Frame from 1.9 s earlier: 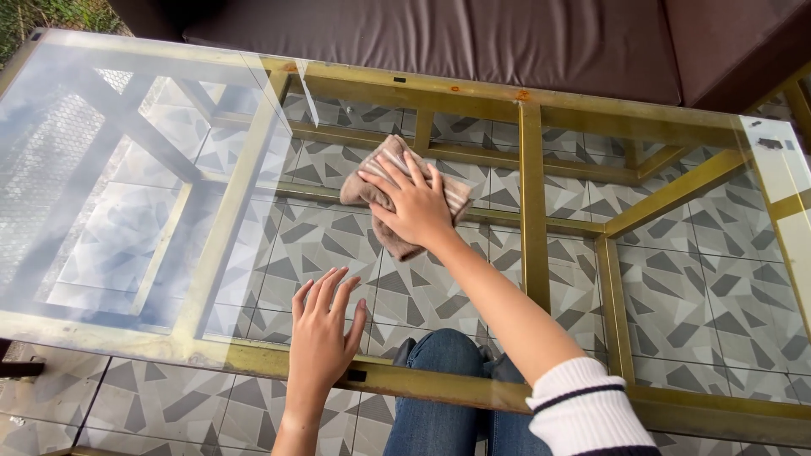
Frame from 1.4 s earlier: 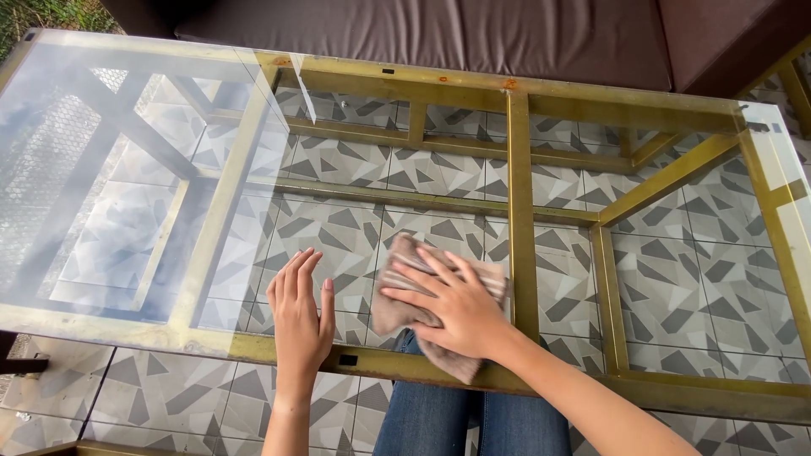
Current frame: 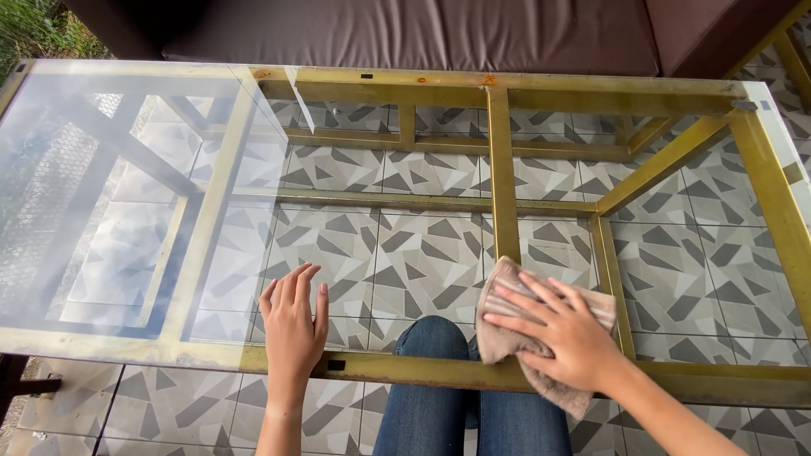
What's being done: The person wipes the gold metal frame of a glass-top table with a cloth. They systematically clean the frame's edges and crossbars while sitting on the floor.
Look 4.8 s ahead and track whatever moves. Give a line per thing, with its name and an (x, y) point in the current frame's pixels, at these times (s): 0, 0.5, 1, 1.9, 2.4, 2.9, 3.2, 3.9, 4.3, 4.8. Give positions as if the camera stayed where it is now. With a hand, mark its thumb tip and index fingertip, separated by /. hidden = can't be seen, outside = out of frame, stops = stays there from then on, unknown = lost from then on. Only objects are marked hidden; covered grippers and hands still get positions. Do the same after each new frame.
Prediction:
beige striped cloth: (545, 332) (452, 240) (560, 354) (463, 336) (603, 283) (490, 266) (537, 367) (587, 198) (532, 298) (726, 326)
right hand: (511, 355)/(487, 312) (413, 255)/(397, 220) (524, 382)/(499, 337) (439, 368)/(402, 338) (566, 293)/(551, 251) (449, 289)/(430, 246) (503, 390)/(475, 349) (545, 203)/(543, 166) (489, 317)/(476, 270) (677, 317)/(682, 272)

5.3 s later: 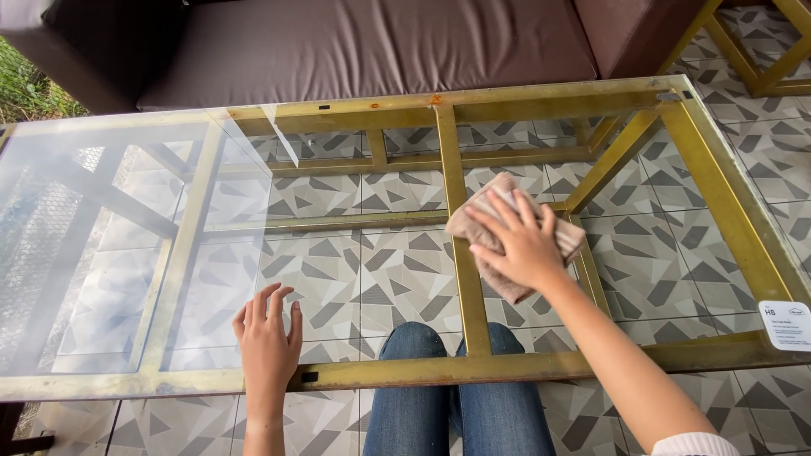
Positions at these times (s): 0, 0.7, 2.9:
beige striped cloth: (514, 236) (664, 302) (667, 315)
left hand: (294, 306)/(293, 293) (295, 306)/(293, 291) (279, 310)/(275, 296)
right hand: (472, 246)/(468, 207) (621, 299)/(624, 256) (628, 306)/(626, 268)

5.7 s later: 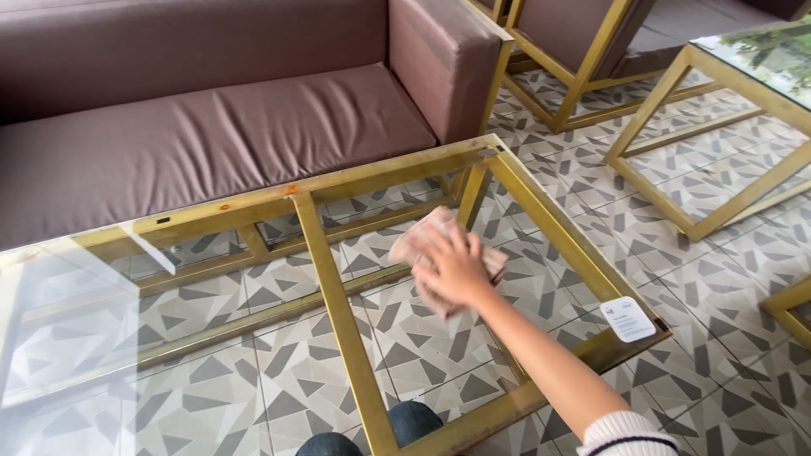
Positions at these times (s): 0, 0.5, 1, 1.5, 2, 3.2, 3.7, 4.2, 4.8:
beige striped cloth: (445, 260) (528, 350) (522, 231) (395, 318) (585, 319) (437, 372) (553, 250) (394, 248) (530, 313)
right hand: (417, 270)/(411, 241) (496, 354)/(476, 321) (491, 220)/(499, 196) (363, 339)/(342, 305) (546, 305)/(562, 268) (403, 401)/(377, 354) (517, 234)/(535, 211) (358, 255)/(355, 224) (500, 316)/(489, 279)

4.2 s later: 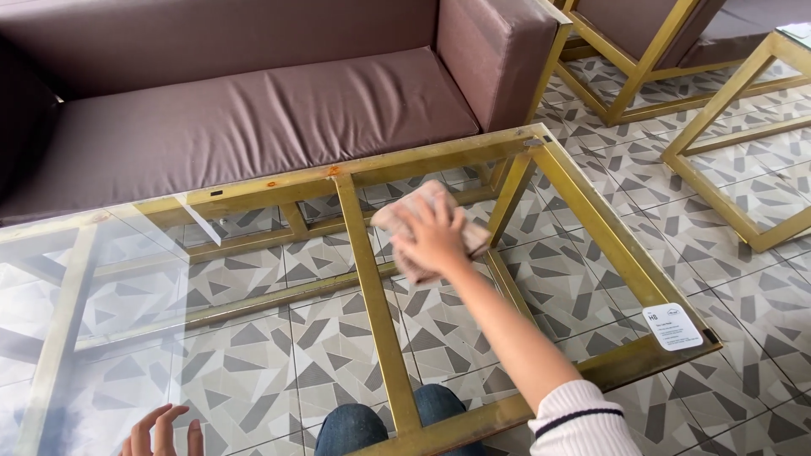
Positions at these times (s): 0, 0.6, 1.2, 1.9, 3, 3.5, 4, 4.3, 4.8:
beige striped cloth: (428, 231) (564, 305) (406, 234) (578, 285) (408, 371) (555, 232) (374, 313) (446, 362) (424, 211)
right hand: (393, 235)/(392, 205) (531, 306)/(523, 268) (374, 245)/(368, 219) (544, 279)/(547, 245) (379, 407)/(349, 367) (518, 217)/(534, 195) (337, 339)/(318, 295) (412, 383)/(388, 344) (387, 212)/(392, 185)

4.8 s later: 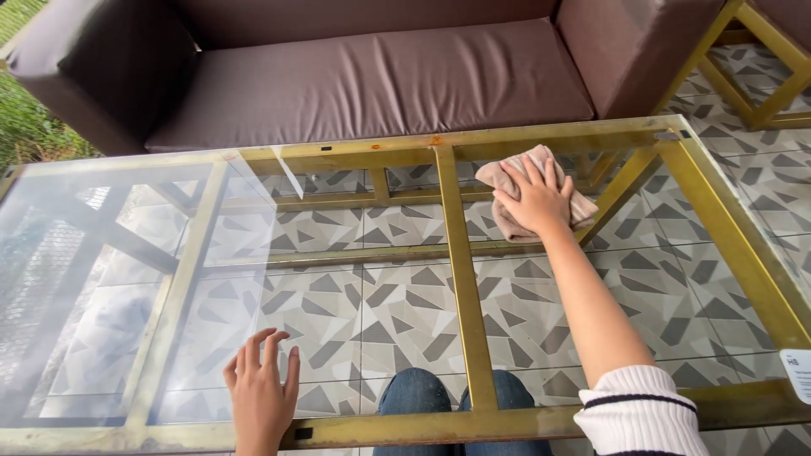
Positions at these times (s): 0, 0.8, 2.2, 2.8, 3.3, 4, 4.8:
beige striped cloth: (533, 193) (554, 301) (550, 255) (449, 179) (456, 328) (527, 224) (420, 267)
right hand: (494, 188)/(502, 161) (517, 312)/(503, 269) (514, 261)/(507, 223) (414, 181)/(417, 154) (421, 357)/(399, 318) (492, 228)/(488, 196) (390, 291)/(370, 257)

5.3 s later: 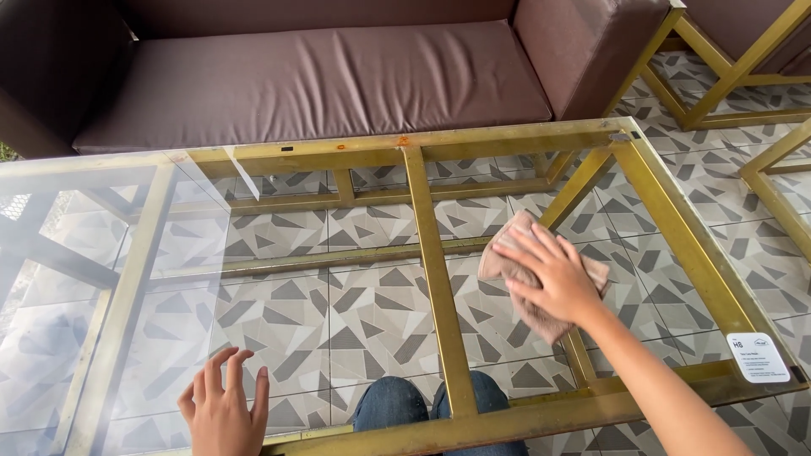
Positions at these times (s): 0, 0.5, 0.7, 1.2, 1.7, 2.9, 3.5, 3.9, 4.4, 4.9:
beige striped cloth: (541, 274) (450, 176) (406, 189) (460, 341) (580, 251) (390, 245) (541, 230) (492, 178) (409, 265) (544, 353)
right hand: (506, 281)/(495, 244) (414, 172)/(421, 146) (370, 193)/(368, 165) (432, 372)/(403, 338) (544, 252)/(539, 217) (359, 270)/(340, 235) (504, 232)/(501, 199) (457, 171)/(466, 148) (376, 286)/(359, 248) (505, 366)/(486, 324)

